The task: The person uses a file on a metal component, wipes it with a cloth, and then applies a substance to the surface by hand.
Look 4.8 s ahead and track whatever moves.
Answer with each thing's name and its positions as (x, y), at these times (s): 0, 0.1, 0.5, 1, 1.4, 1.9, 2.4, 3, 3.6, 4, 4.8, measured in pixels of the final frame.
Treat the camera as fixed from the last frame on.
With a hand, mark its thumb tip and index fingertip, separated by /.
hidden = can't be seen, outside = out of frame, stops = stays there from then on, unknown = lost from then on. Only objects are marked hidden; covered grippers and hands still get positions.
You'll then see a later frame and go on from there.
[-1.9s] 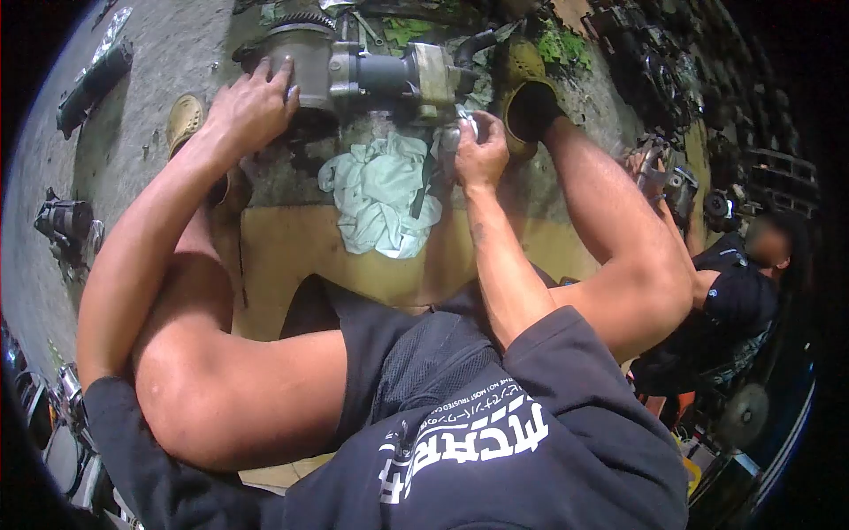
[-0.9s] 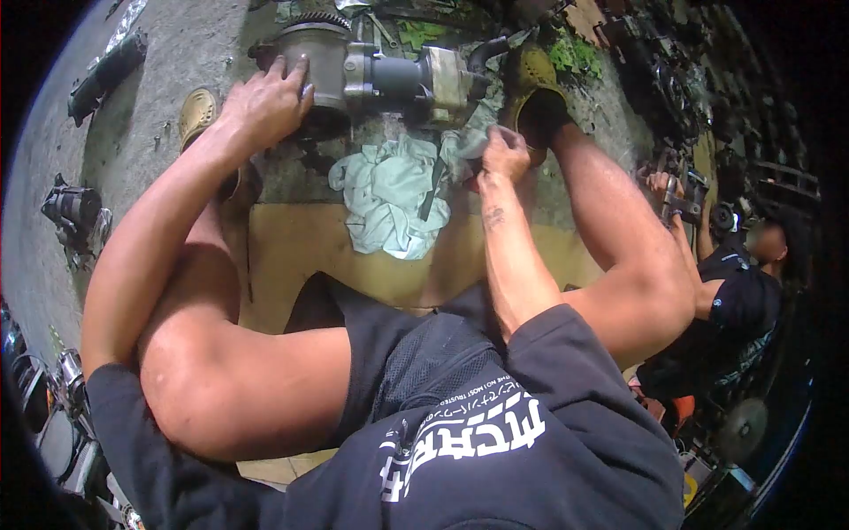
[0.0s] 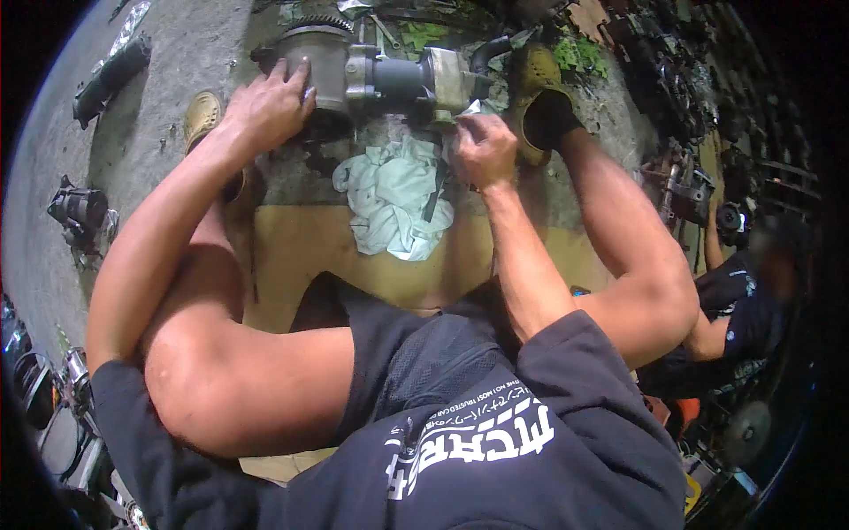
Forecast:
small stained white rag: (463, 125) (460, 132) (464, 133) (471, 122) (443, 64) (447, 115) (440, 110) (448, 65) (420, 95) (503, 124) (456, 82)
left hand: (309, 92)/(303, 61) (306, 90)/(300, 59) (309, 89)/(301, 57) (298, 65)/(297, 41) (304, 30)/(301, 9) (318, 41)/(306, 13) (349, 88)/(354, 49) (338, 93)/(352, 56) stops
right hand: (466, 124)/(466, 115) (470, 112)/(471, 103) (477, 121)/(476, 113) (484, 106)/(480, 94) (451, 72)/(441, 57) (450, 101)/(442, 80) (451, 104)/(447, 92) (464, 60)/(461, 52) (442, 94)/(442, 80) (527, 119)/(530, 114) (469, 100)/(466, 87)

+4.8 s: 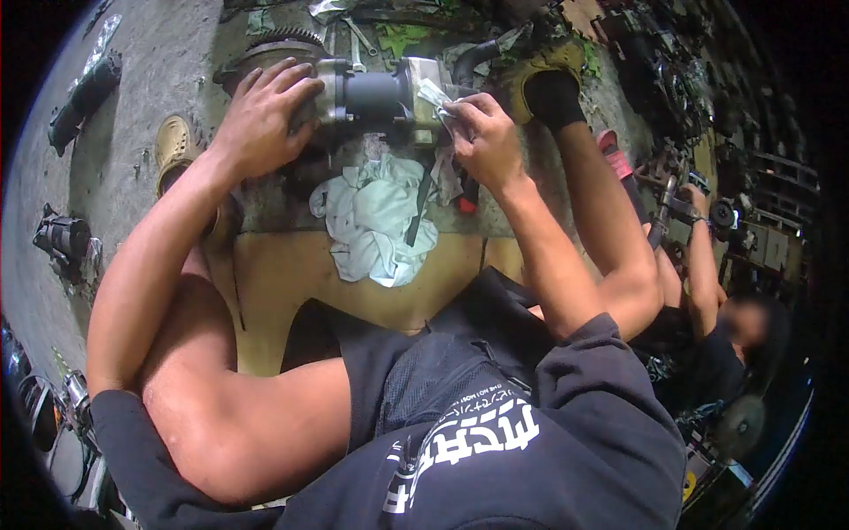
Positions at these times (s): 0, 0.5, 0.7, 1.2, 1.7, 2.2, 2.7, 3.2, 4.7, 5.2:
small stained white rag: (436, 101) (432, 79) (429, 76) (434, 74) (441, 91) (440, 118) (450, 121) (440, 138) (461, 145) (462, 138)
right hand: (450, 121)/(448, 107) (442, 96)/(444, 85) (437, 89)/(443, 72) (437, 83)/(449, 70) (440, 90)/(458, 81) (443, 112)/(450, 100) (467, 97)/(474, 85) (443, 126)/(442, 110) (491, 133)/(494, 129) (463, 110)/(470, 103)

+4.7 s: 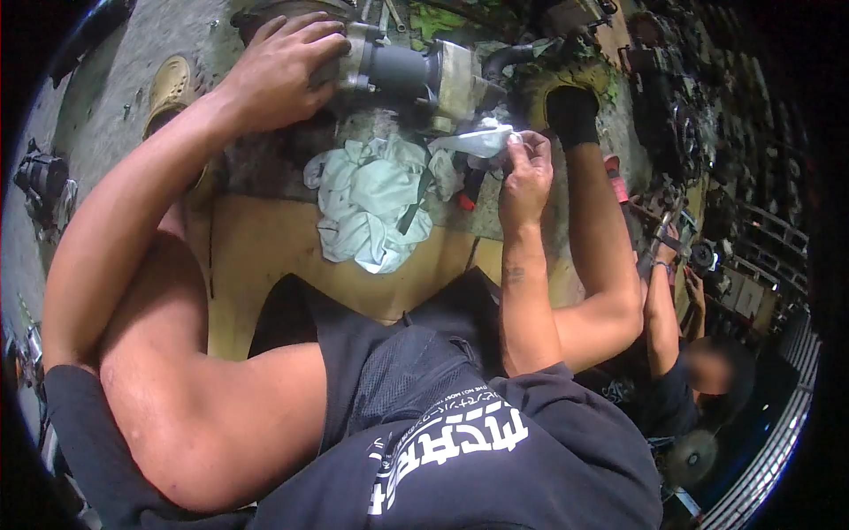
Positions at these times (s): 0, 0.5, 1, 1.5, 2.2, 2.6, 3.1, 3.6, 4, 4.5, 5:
small stained white rag: (479, 140) (482, 134) (466, 141) (451, 150) (440, 143) (444, 154) (441, 155) (434, 149) (433, 148) (459, 117) (445, 136)
right hand: (512, 136)/(515, 132) (491, 106)/(498, 101) (473, 130)/(479, 121) (462, 141)/(467, 135) (449, 128)/(452, 120) (447, 137)/(449, 124) (451, 138)/(446, 123) (445, 138)/(435, 124) (433, 146)/(427, 133) (478, 89)/(482, 81) (451, 107)/(448, 91)

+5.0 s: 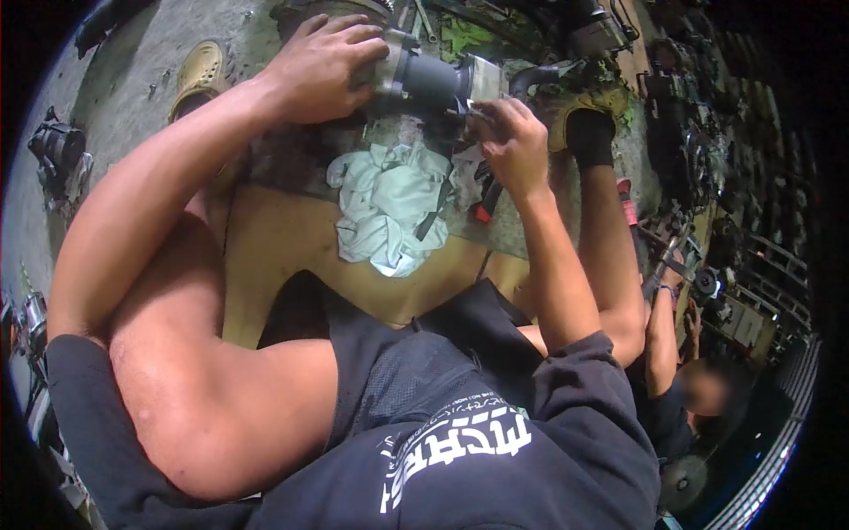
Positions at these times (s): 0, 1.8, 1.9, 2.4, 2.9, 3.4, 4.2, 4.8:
small stained white rag: (471, 148) (476, 160) (475, 160) (473, 157) (462, 128) (458, 123) (497, 135) (500, 128)
right hand: (479, 120)/(477, 105) (491, 93)/(488, 78) (491, 95)/(486, 78) (487, 96)/(481, 80) (462, 97)/(465, 89) (463, 103)/(462, 96) (503, 124)/(508, 117) (514, 95)/(523, 93)

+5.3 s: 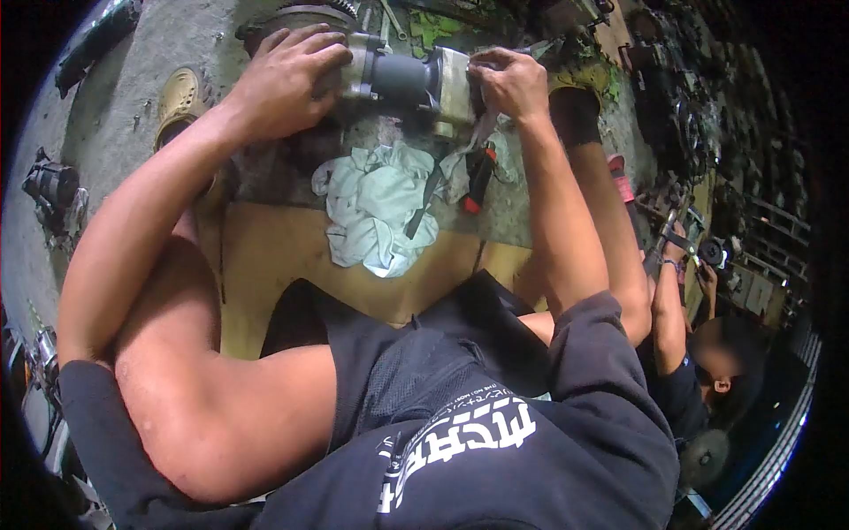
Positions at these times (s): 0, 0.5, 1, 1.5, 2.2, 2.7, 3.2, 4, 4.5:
small stained white rag: (478, 130) (466, 144) (466, 148) (481, 160) (479, 144) (477, 141) (475, 151) (472, 148) (467, 151)
right hand: (472, 64)/(475, 56) (467, 72)/(473, 63) (471, 73)/(472, 66) (478, 160)/(480, 152) (477, 135)/(482, 127) (474, 138)/(477, 134) (474, 136)/(484, 132) (479, 148)/(483, 129) (479, 144)/(484, 129)

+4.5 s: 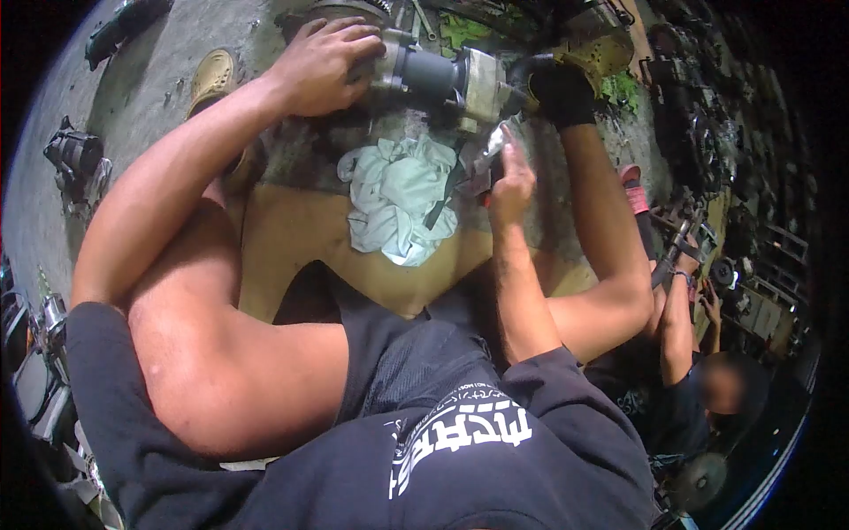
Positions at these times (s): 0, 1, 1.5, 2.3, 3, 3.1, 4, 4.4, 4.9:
small stained white rag: (490, 148) (490, 150) (484, 149) (483, 152) (482, 152) (481, 156) (476, 160) (476, 157) (481, 149)
right hand: (501, 142)/(507, 128) (496, 143)/(493, 136) (500, 127)/(501, 128) (496, 138)/(500, 138) (498, 137)/(489, 129) (493, 137)/(484, 129) (488, 138)/(495, 131) stops

